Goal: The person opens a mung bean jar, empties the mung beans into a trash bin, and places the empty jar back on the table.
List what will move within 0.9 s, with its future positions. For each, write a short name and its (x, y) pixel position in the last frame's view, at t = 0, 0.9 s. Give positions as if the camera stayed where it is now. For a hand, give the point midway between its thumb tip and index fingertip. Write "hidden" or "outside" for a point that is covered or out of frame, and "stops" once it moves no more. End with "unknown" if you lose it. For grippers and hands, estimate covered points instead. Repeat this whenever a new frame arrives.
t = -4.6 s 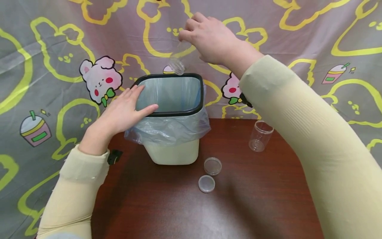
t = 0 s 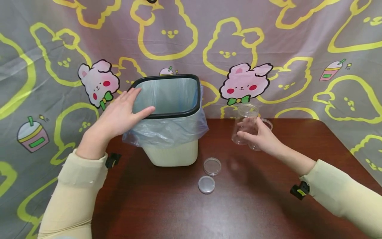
clear plastic mung bean jar: (245, 124) (240, 144)
right hand: (241, 128) (239, 147)

